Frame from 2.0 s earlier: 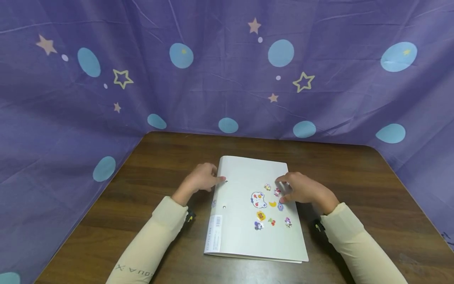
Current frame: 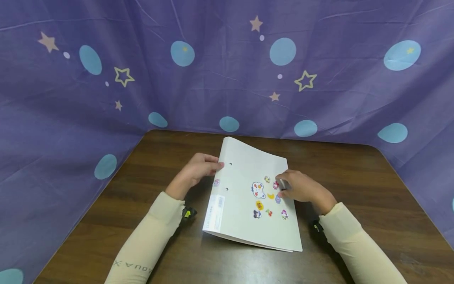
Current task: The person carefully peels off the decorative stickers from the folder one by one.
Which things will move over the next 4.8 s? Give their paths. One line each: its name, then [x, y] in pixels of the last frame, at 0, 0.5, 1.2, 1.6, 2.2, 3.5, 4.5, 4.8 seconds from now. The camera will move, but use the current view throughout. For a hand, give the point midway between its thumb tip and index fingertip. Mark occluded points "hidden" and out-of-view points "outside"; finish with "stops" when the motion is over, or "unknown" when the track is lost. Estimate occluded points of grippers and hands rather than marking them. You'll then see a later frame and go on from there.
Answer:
right hand: [272, 187] [272, 186] [264, 181] [257, 185] [253, 188] [252, 194] [252, 189] [253, 188]

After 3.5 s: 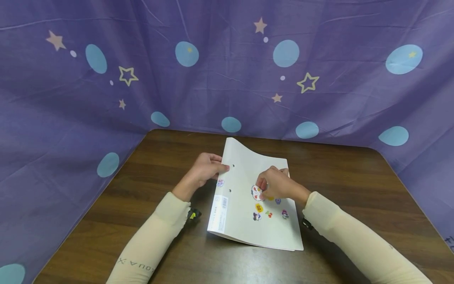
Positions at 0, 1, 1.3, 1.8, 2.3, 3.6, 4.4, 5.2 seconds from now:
large white cartoon sticker: [258, 192] [259, 189] [260, 188] [272, 183] [291, 178] [306, 179] hidden [308, 181]
right hand: [254, 194] [254, 189] [255, 188] [269, 181] [288, 176] [305, 179] [275, 175] [261, 179]

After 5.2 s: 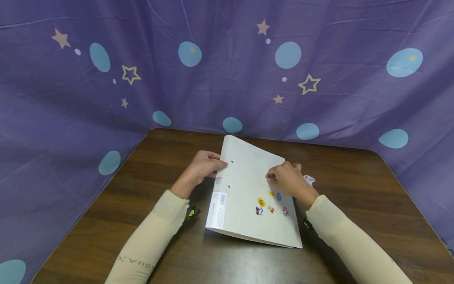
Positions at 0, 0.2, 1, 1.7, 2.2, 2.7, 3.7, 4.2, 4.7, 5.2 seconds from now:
small pale cartoon sticker: [268, 177] [267, 177] [267, 177] [266, 176] [270, 174] [277, 174] [301, 177] [299, 177] [299, 178] hidden
right hand: [262, 180] [262, 180] [262, 178] [263, 177] [268, 175] [277, 174] [300, 179] [299, 181] [297, 181] [283, 182]

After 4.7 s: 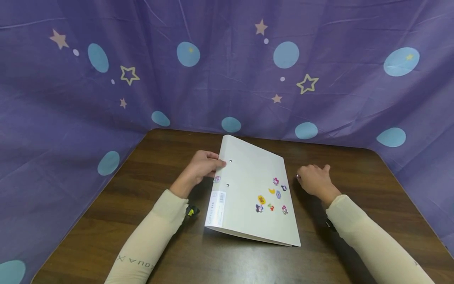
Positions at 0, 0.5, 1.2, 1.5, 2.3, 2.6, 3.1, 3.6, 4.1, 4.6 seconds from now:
small pink cartoon sticker: [276, 181] [276, 181] [276, 181] [276, 181] [275, 182] [274, 182] [273, 181] [276, 179] [282, 175] [290, 175]
right hand: [295, 180] [282, 181] [271, 183] [271, 185] [270, 185] [271, 185] [271, 182] [273, 180] [279, 177] [290, 177]

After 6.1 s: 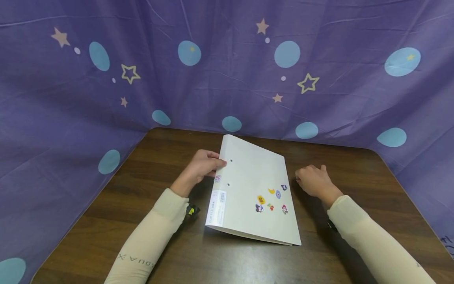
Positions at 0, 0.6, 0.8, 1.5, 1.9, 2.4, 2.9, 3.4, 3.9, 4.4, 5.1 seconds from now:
small dark purple cartoon sticker: [284, 187] [284, 187] [284, 187] [283, 187] [282, 187] [281, 188] [281, 188] [281, 186] [283, 183] [292, 182] hidden
right hand: [295, 182] [285, 185] [281, 186] [279, 190] [279, 189] [278, 189] [281, 190] [282, 188] [282, 186] [292, 186] [295, 190]

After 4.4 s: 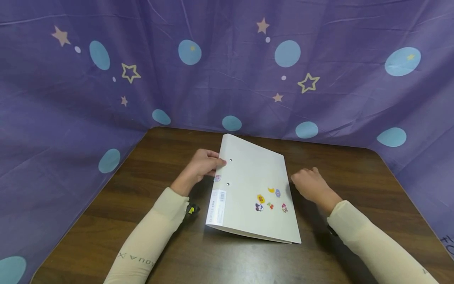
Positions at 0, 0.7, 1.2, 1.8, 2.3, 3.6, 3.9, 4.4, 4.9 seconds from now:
right hand: [292, 185] [295, 190] [283, 188] [269, 194] [266, 194] [263, 194] stops

